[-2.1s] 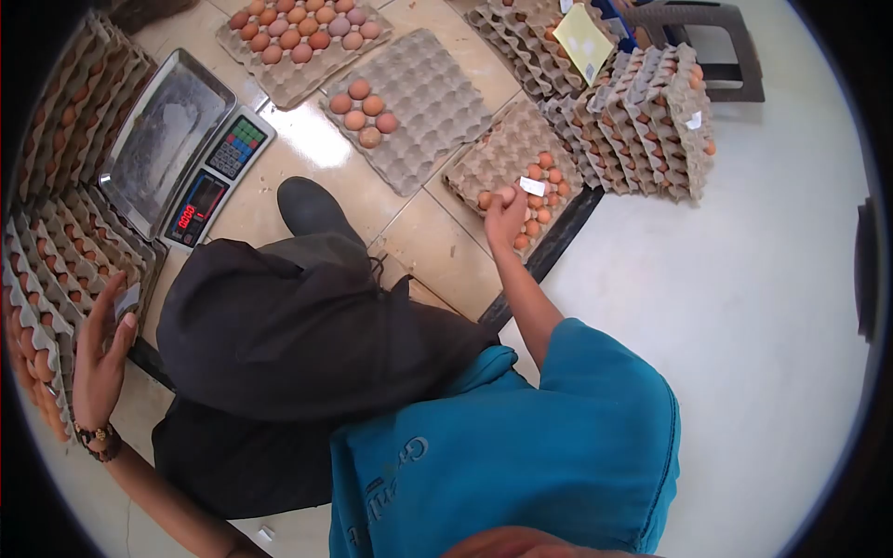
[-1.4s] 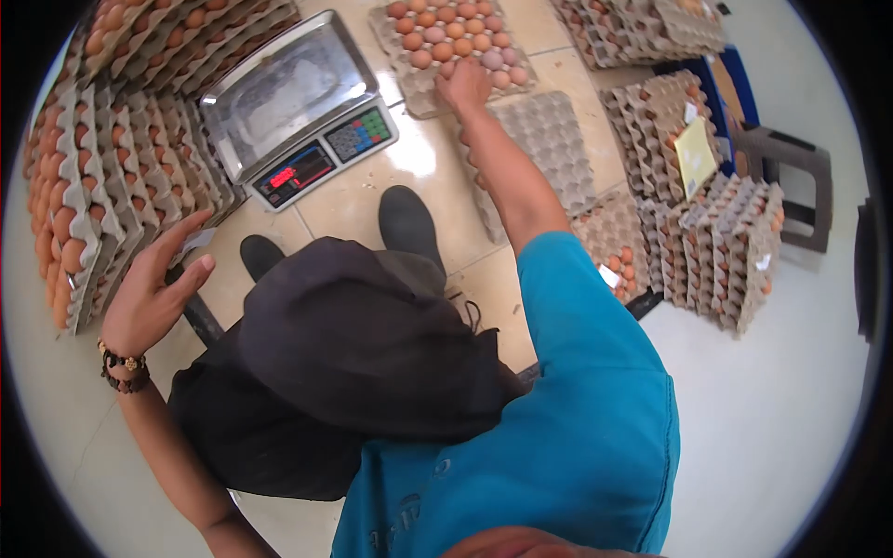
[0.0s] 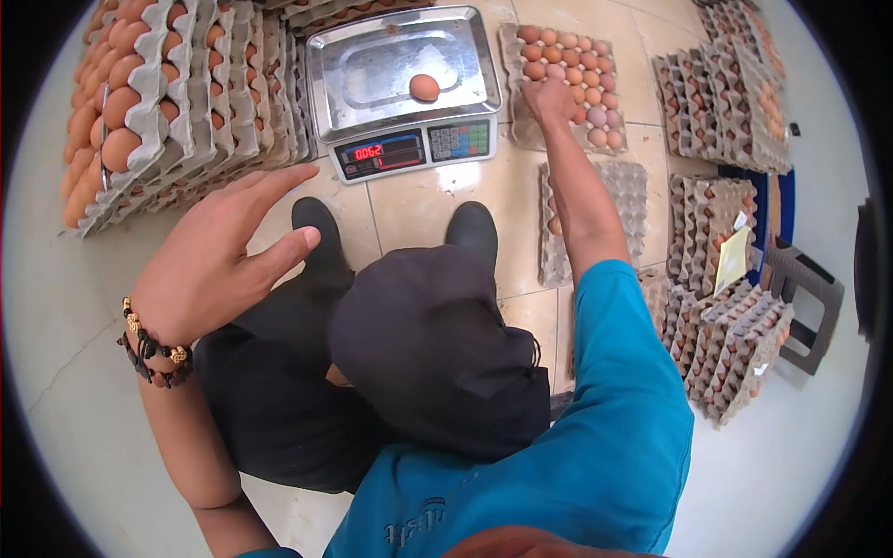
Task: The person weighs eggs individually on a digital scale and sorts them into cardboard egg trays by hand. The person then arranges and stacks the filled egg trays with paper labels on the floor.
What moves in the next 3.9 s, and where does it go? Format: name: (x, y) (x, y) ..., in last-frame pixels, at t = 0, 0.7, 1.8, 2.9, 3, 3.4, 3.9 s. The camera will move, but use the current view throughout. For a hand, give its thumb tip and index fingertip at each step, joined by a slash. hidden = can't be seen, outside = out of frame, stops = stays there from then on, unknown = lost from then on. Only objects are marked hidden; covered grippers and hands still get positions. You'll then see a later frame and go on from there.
brown egg: (424, 88) (424, 88) (611, 223) (596, 204) stops
light brown egg: (534, 89) (469, 43) (447, 58) (447, 58) (447, 58) (525, 109) (601, 175)
reddish brown egg: (577, 114) (577, 114) (577, 114) (485, 86) (432, 83) (418, 84) (418, 84)
left hand: (307, 238)/(308, 170) (312, 229)/(313, 159) (320, 235)/(327, 165) (314, 233)/(316, 162) (308, 233)/(309, 162) (298, 239)/(301, 167) (318, 241)/(327, 168)
right hand: (536, 84)/(545, 85) (463, 62)/(467, 46) (600, 213)/(613, 211) (488, 77)/(482, 68) (432, 85)/(436, 70) (435, 55)/(441, 44) (596, 167)/(608, 162)

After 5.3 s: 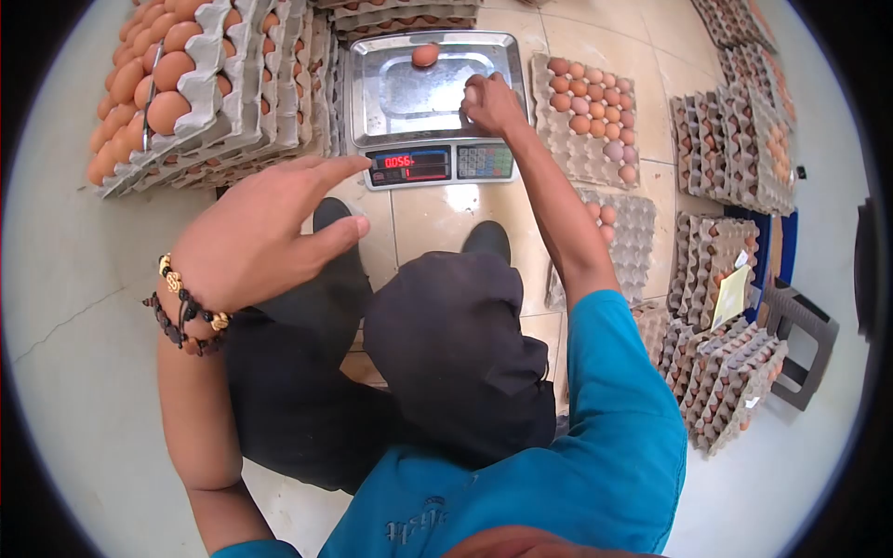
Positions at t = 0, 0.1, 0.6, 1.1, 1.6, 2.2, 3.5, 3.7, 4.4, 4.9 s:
reddish brown egg: (426, 54) (426, 54) (439, 55) (615, 265) hidden hidden (606, 252) stops
pale brown egg: (472, 95) (468, 97) (461, 80) (453, 60) (453, 60) (453, 60) (636, 214) (634, 214) (626, 215) (626, 215)
orange brown egg: (580, 124) (580, 124) (580, 124) (580, 124) (583, 125) (521, 98) (454, 103) (454, 103) (454, 103) (560, 176)
light brown egg: (628, 173) (628, 173) (628, 173) (628, 173) (628, 173) (628, 173) (628, 173) (628, 174) (569, 126) (501, 83)
left hand: (355, 225)/(357, 162) (351, 227)/(352, 164) (352, 238)/(365, 167) (376, 235)/(389, 165) (374, 226)/(377, 164) (369, 226)/(373, 159) (373, 226)/(389, 163) (385, 227)/(396, 165) (371, 227)/(373, 163) (366, 229)/(379, 163)
right hand: (465, 103)/(471, 84) (460, 101)/(469, 81) (441, 62)/(445, 53) (613, 257)/(622, 254) (581, 129)/(589, 132) (522, 92)/(519, 81) (629, 199)/(642, 204) (620, 175)/(635, 180) (494, 100)/(502, 86) (446, 114)/(449, 99)

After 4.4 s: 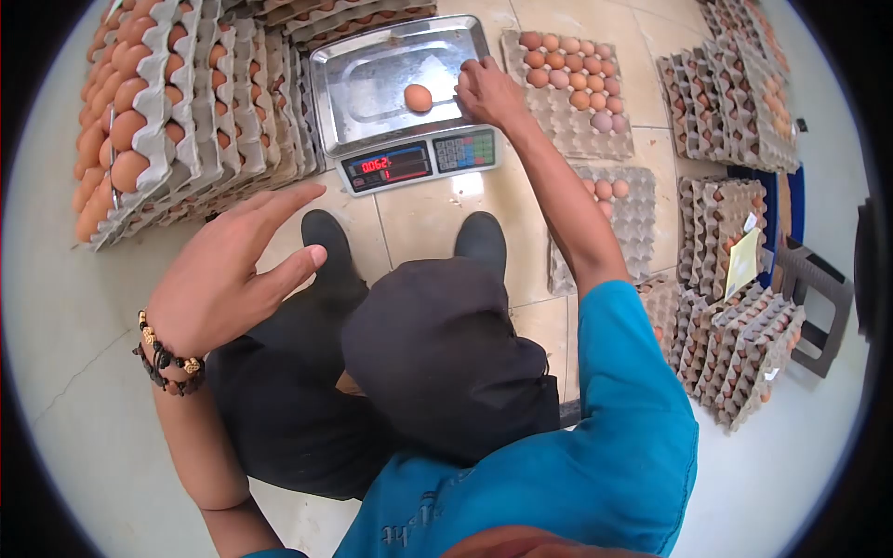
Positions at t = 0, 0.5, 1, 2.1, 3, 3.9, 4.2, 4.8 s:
orange brown egg: (417, 98) (543, 157) (629, 213) (623, 208) stops
light brown egg: (547, 102) (465, 69) (465, 69) (465, 69) (596, 170) hidden hidden (621, 228)
pale pink egg: (603, 121) (603, 121) (603, 121) (439, 95) (393, 63) stops
pink egg: (619, 123) (619, 123) (619, 123) (619, 123) (619, 123) (624, 122) (552, 96) (508, 83)
left hand: (315, 257)/(313, 189) (309, 261)/(316, 189) (335, 259)/(348, 182) (326, 253)/(325, 183) (327, 260)/(338, 188) (337, 244)/(339, 181) (346, 247)/(347, 179) (302, 271)/(300, 197)
right hand: (461, 88)/(468, 71) (413, 110)/(415, 94) (626, 205)/(638, 201) (436, 107)/(441, 79) (585, 165)/(595, 157) (625, 116)/(619, 116) (555, 86)/(546, 81) (410, 69)/(424, 44)

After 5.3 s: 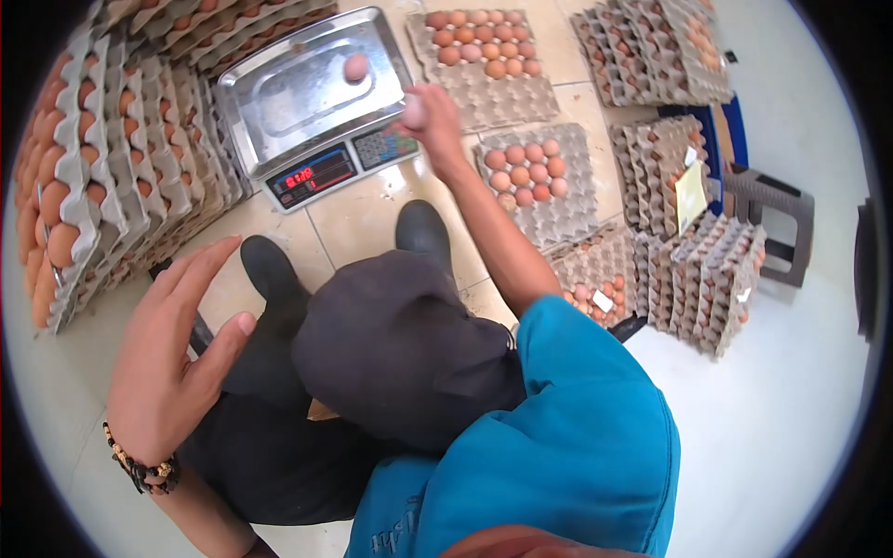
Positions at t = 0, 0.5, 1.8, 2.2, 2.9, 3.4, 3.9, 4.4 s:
pale pink egg: (414, 110) (571, 145) stops
pink egg: (356, 67) (356, 67) (356, 67) (265, 114) hidden hidden (571, 164) (571, 164)
orange brown egg: (495, 68) (495, 68) (495, 68) (495, 68) (495, 68) (495, 68) (495, 68) (353, 58)
light orange egg: (513, 67) (513, 67) (513, 67) (513, 67) (513, 67) (513, 62) (452, 76) (361, 108)
left hand: (241, 323)/(231, 240) (254, 291)/(248, 217) (226, 308)/(211, 234) (236, 304)/(227, 225) (264, 273)/(258, 201) (258, 271)/(246, 203) (240, 287)/(227, 217) (243, 290)/(235, 215)
right hand: (419, 97)/(410, 91) (570, 136)/(576, 138) (317, 84)/(320, 61) (272, 125)/(266, 103) (560, 120)/(567, 120) (512, 53)/(508, 58) (352, 113)/(350, 91) (363, 59)/(365, 49)

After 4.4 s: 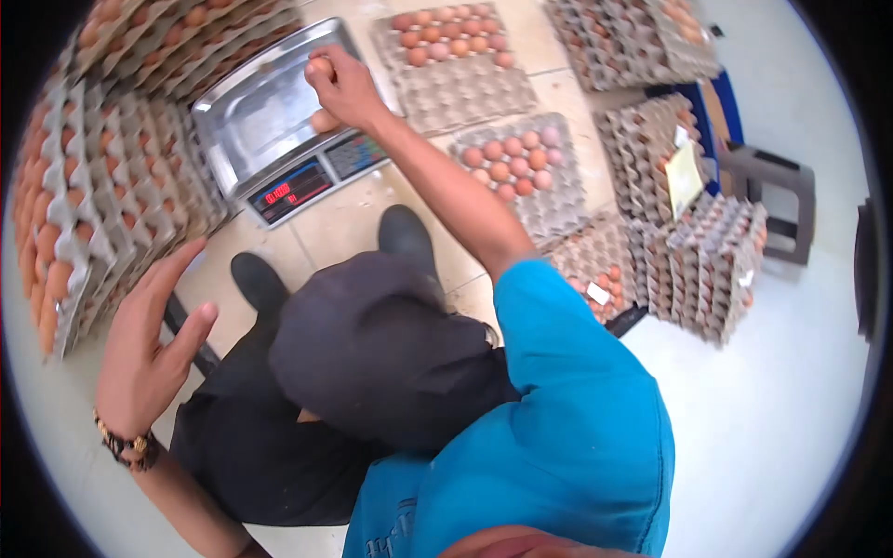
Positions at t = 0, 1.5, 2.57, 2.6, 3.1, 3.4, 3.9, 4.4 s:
orange brown egg: (321, 70) hidden hidden hidden hidden hidden hidden (559, 174)
light orange egg: (324, 121) (324, 121) (569, 142) (573, 142) (563, 133) stops
brown egg: (504, 59) (373, 62) (303, 100) stops
light orange egg: (459, 47) (459, 47) (459, 47) (459, 47) (459, 47) (460, 47) (453, 49) (330, 83)
left hand: (206, 313)/(196, 245) (209, 310)/(197, 244) (212, 323)/(205, 252) (211, 320)/(204, 250) (220, 300)/(210, 232) (208, 303)/(196, 239) (199, 326)/(179, 261) (197, 337)/(177, 267)
right hand: (320, 73)/(323, 62) (371, 70)/(365, 57) (559, 136)/(571, 131) (563, 137)/(575, 132) (474, 54)/(484, 53) (452, 47)/(468, 41) (457, 27)/(440, 26) (317, 88)/(313, 69)

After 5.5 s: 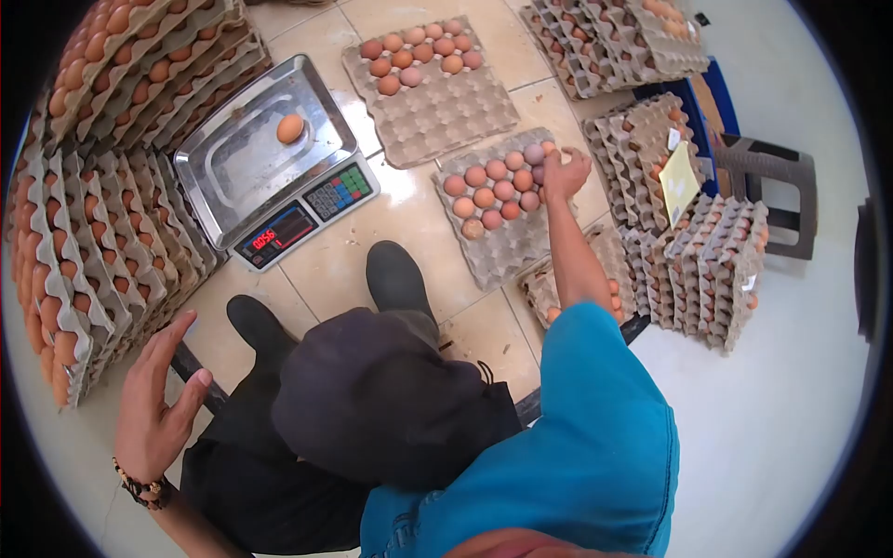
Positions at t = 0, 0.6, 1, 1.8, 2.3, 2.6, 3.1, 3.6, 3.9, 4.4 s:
light orange egg: (290, 128) (290, 128) (290, 128) (425, 140) (521, 172) (561, 188) stops
pink egg: (410, 77) (416, 72) (381, 96) (295, 168) (295, 168) (295, 168) (295, 168) (295, 168) (299, 167) (496, 258)
orange brown egg: (452, 64) (452, 64) (452, 64) (452, 64) (452, 64) (450, 64) (417, 61) (290, 127) (295, 119) (295, 119)
right hand: (554, 151)/(560, 148) (408, 63)/(408, 65) (302, 164)/(296, 142) (434, 131)/(427, 124) (542, 138)/(554, 138) (447, 64)/(462, 63) (413, 43)/(396, 44) (284, 140)/(292, 121) (302, 179)/(301, 153) (486, 252)/(495, 243)

